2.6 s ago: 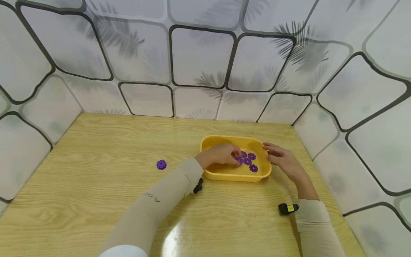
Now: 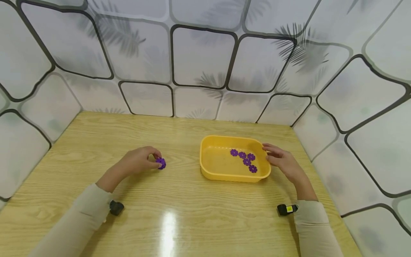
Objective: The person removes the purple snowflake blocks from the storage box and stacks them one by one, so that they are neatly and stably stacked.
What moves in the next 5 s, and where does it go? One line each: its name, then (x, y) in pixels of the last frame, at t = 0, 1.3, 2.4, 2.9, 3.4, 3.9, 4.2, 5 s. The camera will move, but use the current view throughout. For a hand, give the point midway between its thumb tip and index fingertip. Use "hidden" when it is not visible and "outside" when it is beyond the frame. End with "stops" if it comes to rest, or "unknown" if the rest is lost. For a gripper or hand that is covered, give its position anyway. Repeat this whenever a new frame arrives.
purple snowflake block: (234, 152) (234, 152) (234, 152) (234, 153) (233, 157) (234, 157) (234, 152) (203, 140)
left hand: (161, 163) (203, 146) (233, 147) (236, 154) (234, 157) (235, 159) (236, 154) (205, 141)

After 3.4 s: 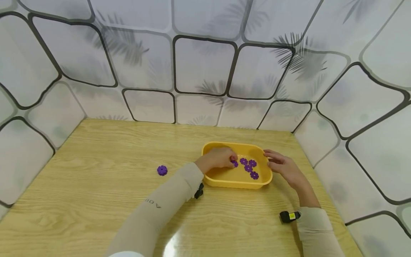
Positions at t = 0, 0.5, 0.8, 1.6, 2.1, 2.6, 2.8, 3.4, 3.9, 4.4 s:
purple snowflake block: (234, 163) (236, 164) (235, 158) (204, 146) (175, 154) (161, 166) (161, 169) stops
left hand: (236, 164) (236, 166) (237, 160) (206, 147) (178, 156) (164, 166) (163, 168) (164, 169) (182, 157) (226, 155)

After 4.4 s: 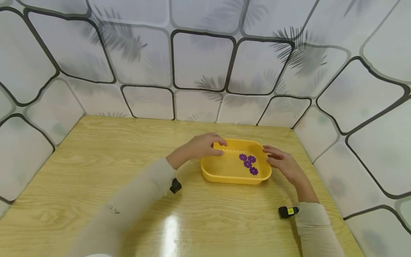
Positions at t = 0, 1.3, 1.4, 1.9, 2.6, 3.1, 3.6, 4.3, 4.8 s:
purple snowflake block: (247, 164) (243, 166) (242, 166) (241, 165) (237, 156) (212, 149) (178, 153) (161, 164) (161, 165)
left hand: (225, 150) (246, 166) (246, 166) (243, 167) (239, 159) (214, 150) (181, 155) (164, 165) (176, 153)

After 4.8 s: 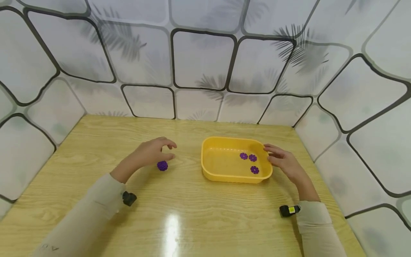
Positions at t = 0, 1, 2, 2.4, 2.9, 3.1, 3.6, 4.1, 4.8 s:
purple snowflake block: (255, 170) (255, 170) (254, 170) (253, 169) (252, 165) (249, 159) (221, 146) (178, 146) (163, 164)
left hand: (176, 152) (249, 164) (254, 171) (253, 168) (253, 166) (251, 162) (223, 147) (180, 147) (164, 162)

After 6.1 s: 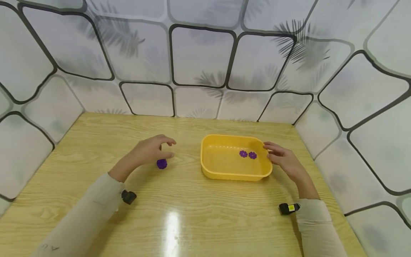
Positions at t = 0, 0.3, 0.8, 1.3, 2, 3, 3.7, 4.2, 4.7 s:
left hand: (176, 149) (201, 142) (236, 151) (245, 157) (244, 160) (245, 158) (243, 155) (238, 156) (239, 161)

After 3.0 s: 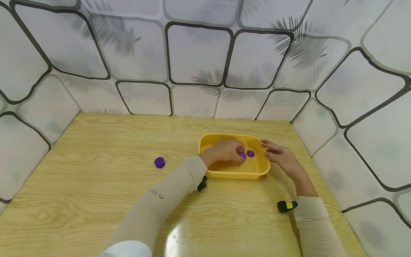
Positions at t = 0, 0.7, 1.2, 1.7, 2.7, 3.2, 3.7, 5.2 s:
purple snowflake block: (242, 155) (238, 151) (235, 153) (238, 159) (238, 158) (238, 156) (224, 147) (159, 159)
left hand: (244, 156) (241, 153) (236, 155) (237, 159) (241, 159) (239, 157) (225, 148) (160, 159)

